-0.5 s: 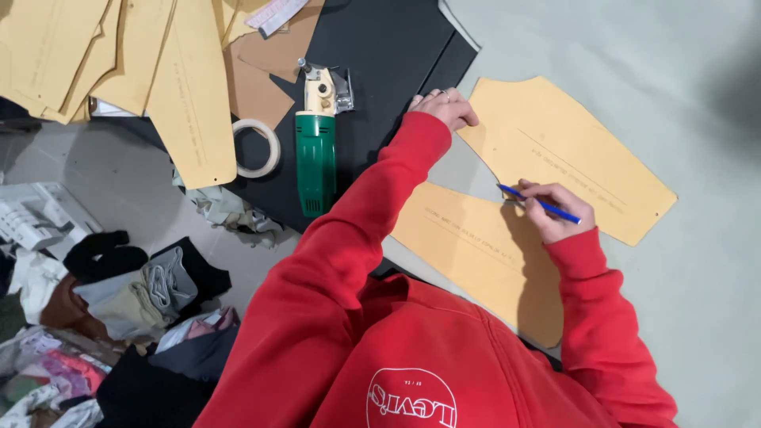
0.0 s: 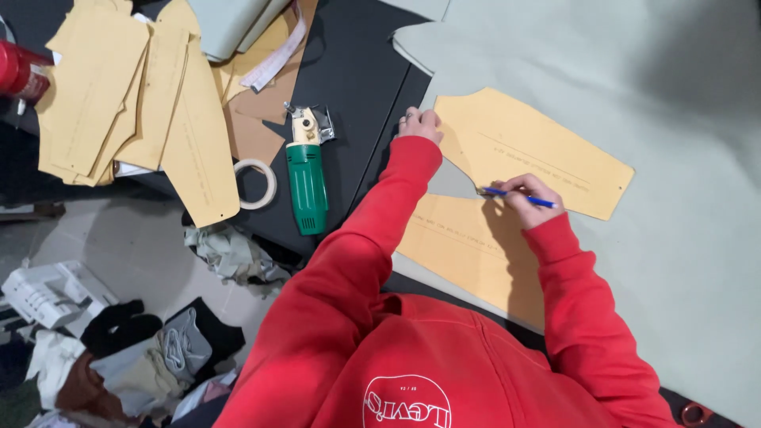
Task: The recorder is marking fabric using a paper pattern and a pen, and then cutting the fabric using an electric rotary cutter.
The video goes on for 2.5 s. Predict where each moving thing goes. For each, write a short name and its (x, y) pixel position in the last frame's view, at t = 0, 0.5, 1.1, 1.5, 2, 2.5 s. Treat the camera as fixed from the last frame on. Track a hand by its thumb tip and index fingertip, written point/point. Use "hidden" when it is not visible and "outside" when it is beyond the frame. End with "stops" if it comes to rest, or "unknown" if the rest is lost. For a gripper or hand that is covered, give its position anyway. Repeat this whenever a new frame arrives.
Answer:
blue pen: (520, 197) (659, 308) (689, 317) stops
yellow paper pattern piece: (531, 151) (470, 114) (482, 234) (617, 373) outside outside
yellow paper pattern piece: (482, 250) (482, 250) (480, 259) (612, 374) outside hidden
left hand: (436, 137)/(436, 123) (422, 94)/(406, 73) (566, 292)/(575, 281) (570, 315)/(583, 309) (574, 376)/(590, 373) outside
right hand: (521, 195)/(514, 193) (671, 279)/(710, 291) (566, 302)/(563, 300) outside outside outside

